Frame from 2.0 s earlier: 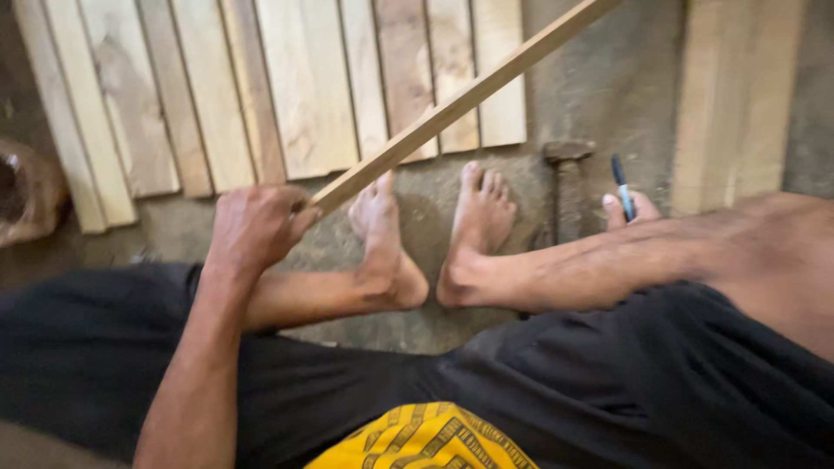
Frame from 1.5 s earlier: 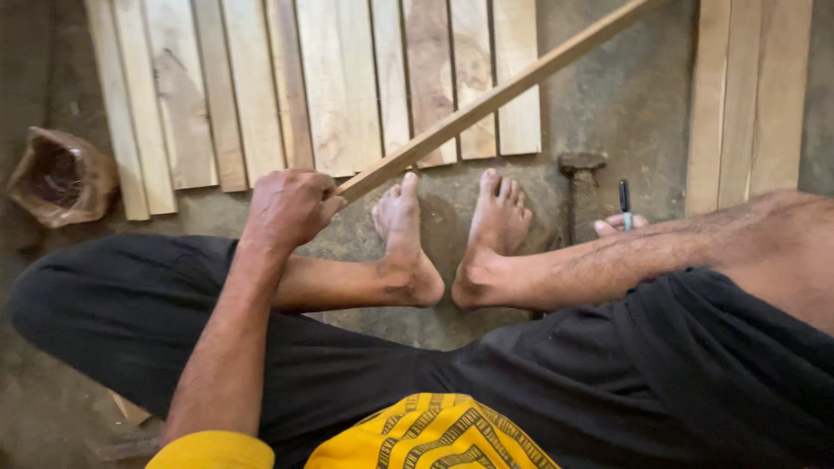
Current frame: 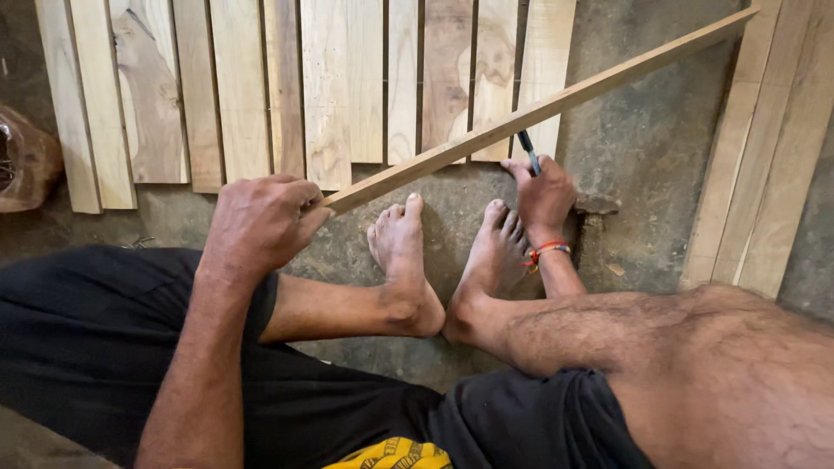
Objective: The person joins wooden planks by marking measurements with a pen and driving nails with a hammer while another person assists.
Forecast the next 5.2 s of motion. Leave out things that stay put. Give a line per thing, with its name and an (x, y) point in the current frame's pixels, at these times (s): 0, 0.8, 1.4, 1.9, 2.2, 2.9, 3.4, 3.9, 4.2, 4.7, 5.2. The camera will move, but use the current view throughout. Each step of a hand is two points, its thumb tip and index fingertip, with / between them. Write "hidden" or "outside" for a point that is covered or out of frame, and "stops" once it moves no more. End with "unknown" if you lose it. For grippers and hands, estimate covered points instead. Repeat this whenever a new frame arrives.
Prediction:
long thin wooden plank: (534, 113) (558, 157) (590, 165) (580, 162) (582, 157) (569, 172) (588, 169) (589, 174) (574, 170) (551, 170) (535, 176)
blue and black marker pen: (529, 150) (656, 233) (653, 255) (626, 272) (625, 276) (589, 278) (591, 294) (557, 291) (542, 284) stops
left hand: (327, 215)/(311, 208) (366, 254)/(365, 255) (396, 279)/(393, 278) (415, 256)/(409, 259) (436, 241)/(434, 238) (417, 255)/(415, 252) (419, 255)/(414, 252) (420, 257)/(417, 257) (418, 256)/(411, 257) (422, 250)/(420, 246) (421, 252)/(418, 251)
right hand: (507, 160)/(528, 173) (625, 237)/(635, 244) (628, 253)/(638, 247) (602, 273)/(608, 268) (603, 278)/(610, 275) (595, 284)/(598, 285) (578, 284)/(581, 283) (542, 287)/(542, 285) (531, 285)/(530, 282) (518, 263)/(515, 261) (508, 238)/(505, 235)

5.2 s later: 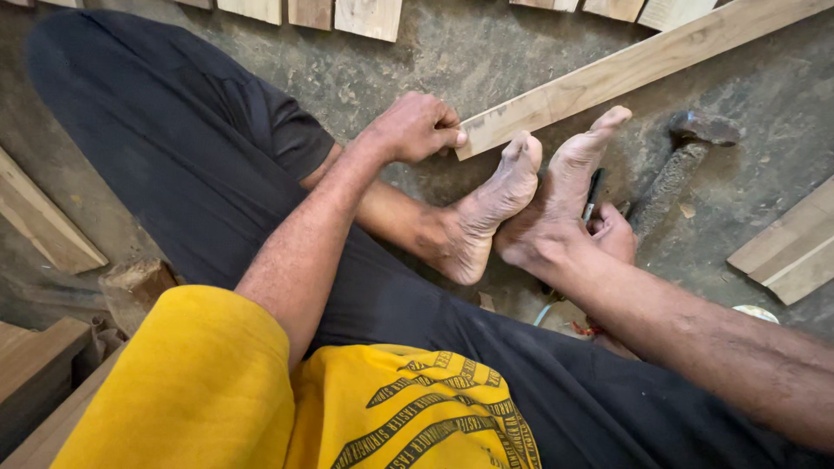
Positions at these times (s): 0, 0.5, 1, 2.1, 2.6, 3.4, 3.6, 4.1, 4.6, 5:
long thin wooden plank: (645, 61) (657, 76) (644, 77) (630, 104) (624, 78) (609, 77) (611, 77) (596, 78) (584, 83) (582, 84)
small steel nail: hidden hidden hidden hidden (634, 218) (641, 198) (618, 198) (552, 119) (530, 112) (530, 115)
left hand: (462, 138)/(456, 138) (469, 151)/(454, 150) (463, 146)/(452, 142) (591, 270)/(585, 134) (515, 136)/(511, 113) (491, 119)/(496, 113) (490, 123)/(492, 117) (485, 128)/(484, 128) (480, 128)/(480, 127) (491, 122)/(490, 117)
right hand: (564, 145)/(557, 142) (565, 136)/(554, 132) (587, 114)/(572, 112) (566, 296)/(575, 288) (659, 218)/(664, 216) (649, 209)/(662, 201) (641, 200)/(641, 196) (573, 124)/(570, 125) (550, 114)/(551, 114) (543, 117)/(546, 122)

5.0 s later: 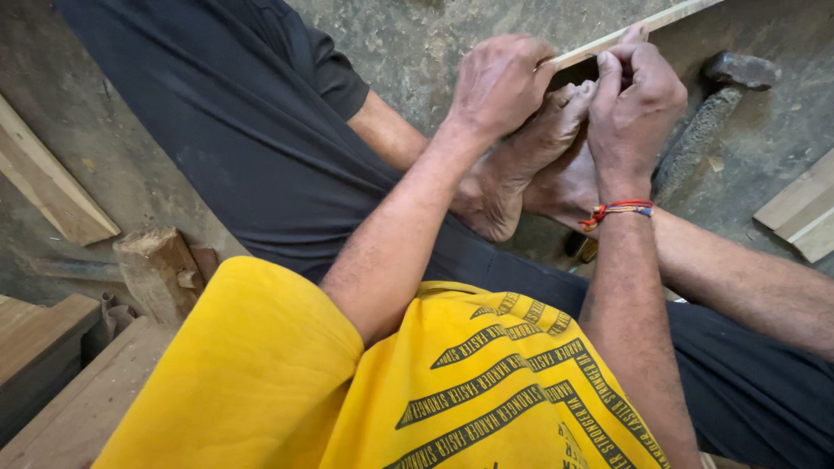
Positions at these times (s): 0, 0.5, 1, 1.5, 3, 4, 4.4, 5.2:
long thin wooden plank: (658, 20) (663, 16) (665, 11) (701, 3) outside outside outside outside
heavy metal hammer: (705, 124) (705, 124) (705, 124) (705, 124) outside (641, 110) (638, 114) (686, 119)
left hand: (549, 64)/(546, 58) (550, 68)/(549, 62) (547, 67)/(547, 61) (582, 62)/(585, 55) (577, 63)/(576, 61) (573, 62)/(572, 62) (575, 62)/(573, 61) (565, 52)/(580, 14)
right hand: (611, 57)/(613, 63) (613, 58)/(614, 64) (610, 52)/(614, 55) (605, 51)/(612, 62) (806, 77)/outside (626, 134)/(675, 92) (632, 137)/(683, 88) (663, 135)/(717, 97)

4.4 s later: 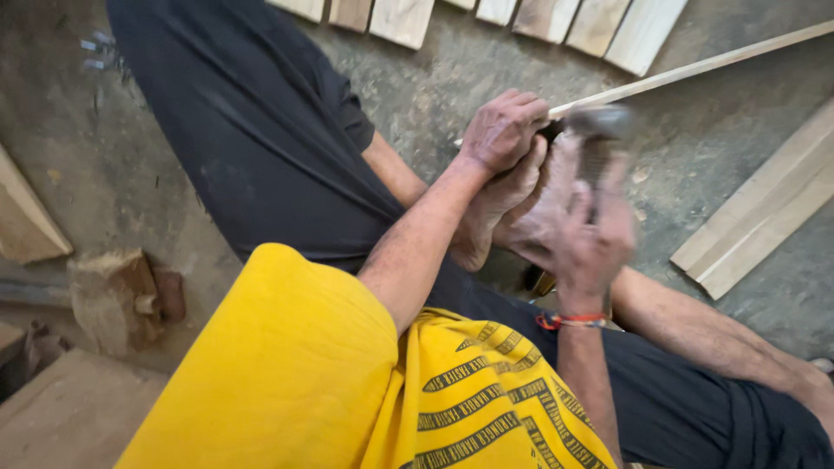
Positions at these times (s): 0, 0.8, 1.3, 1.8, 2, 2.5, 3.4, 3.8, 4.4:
long thin wooden plank: (665, 77) (677, 73) (667, 88) (665, 91) (666, 88) (638, 90) (676, 77) (674, 95) (640, 93)
heavy metal hammer: (593, 167) (633, 175) (689, 184) (705, 180) (692, 177) (637, 158) (624, 169) (668, 221) (647, 200)
left hand: (540, 122)/(538, 121) (533, 113)/(545, 86) (517, 125)/(513, 127) (539, 122)/(538, 104) (564, 118)/(567, 101) (548, 128)/(550, 116) (541, 125)/(542, 112) (534, 139)/(549, 103) (527, 125)/(539, 114)
right hand: (586, 185)/(624, 151) (608, 186)/(646, 161) (649, 191)/(688, 169) (641, 186)/(682, 165) (626, 185)/(669, 160) (591, 181)/(628, 153) (577, 182)/(609, 149) (639, 191)/(644, 180) (648, 172)/(656, 163)

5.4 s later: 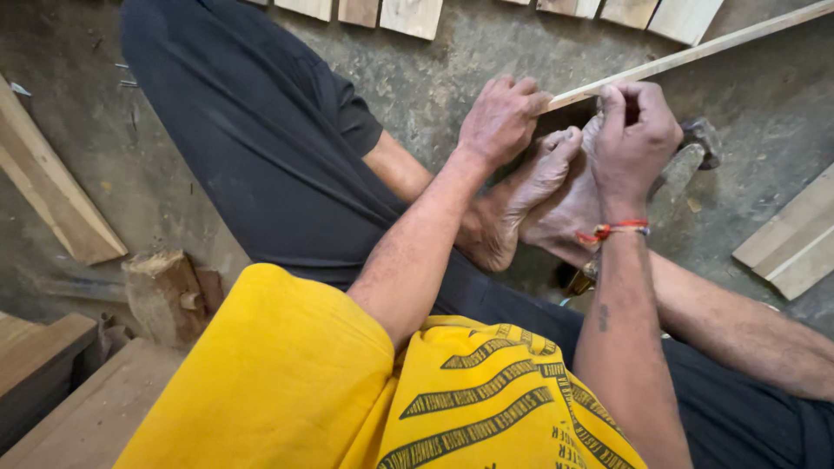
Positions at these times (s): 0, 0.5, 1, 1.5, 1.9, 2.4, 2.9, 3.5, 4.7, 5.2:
long thin wooden plank: (658, 64) (659, 61) (677, 57) (759, 29) (757, 21) (732, 36) (723, 34) (734, 32) (727, 41) (716, 42)
heavy metal hammer: (678, 175) (678, 175) (678, 175) (678, 175) (666, 197) (638, 156) (633, 156) (611, 158) (636, 214) (636, 214)
small steel nail: (590, 94) (578, 95) (565, 101) hidden hidden hidden hidden hidden hidden hidden
left hand: (531, 113)/(548, 101) (530, 114)/(546, 98) (552, 116)/(555, 99) (565, 106)/(567, 101) (567, 100)/(568, 98) (565, 110)/(564, 101) (564, 110)/(563, 100) (560, 104)/(561, 95) (540, 115)/(549, 100) (536, 116)/(547, 101)
right hand: (620, 88)/(621, 96) (595, 91)/(601, 98) (581, 94)/(591, 107) (638, 105)/(655, 102) (680, 146)/(660, 163) (614, 158)/(642, 150) (605, 162)/(633, 149) (584, 163)/(611, 158) (619, 113)/(633, 102) (584, 88)/(591, 91)

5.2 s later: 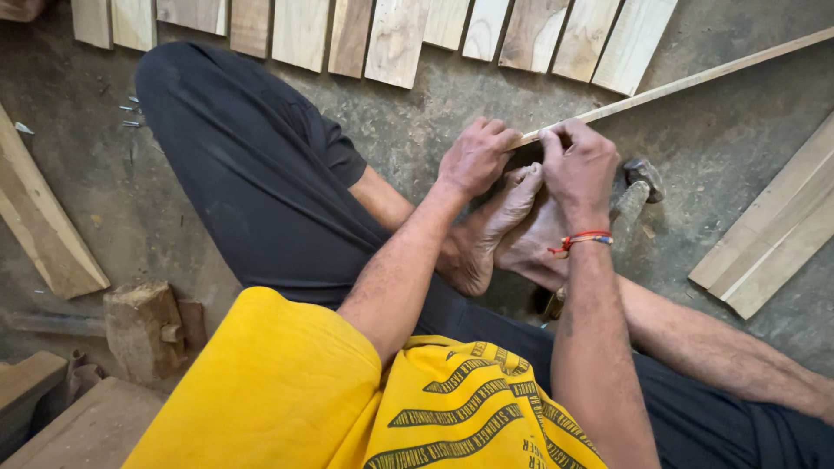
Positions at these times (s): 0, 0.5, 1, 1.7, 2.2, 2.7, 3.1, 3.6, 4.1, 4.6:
long thin wooden plank: (652, 94) (656, 86) (643, 113) (606, 125) (555, 136) (543, 131) (537, 138) (550, 135) (542, 137) (537, 139)
small steel nail: hidden (618, 121) (675, 174) (695, 178) (683, 167) (680, 151) (606, 133) (565, 135) (560, 138) (554, 140)
left hand: (507, 153)/(516, 140) (504, 152)/(511, 142) (450, 149)/(454, 148) (463, 153)/(460, 135) (411, 146)/(407, 139) (402, 141)/(397, 134) (401, 146)/(398, 140) (456, 165)/(452, 146) stops
right hand: (547, 129)/(553, 132) (630, 125)/(625, 138) (694, 177)/(687, 187) (717, 181)/(707, 190) (705, 168)/(702, 177) (699, 147)/(699, 157) (622, 139)/(619, 136) (583, 143)/(581, 141) (577, 144)/(576, 142) (572, 145)/(570, 143)

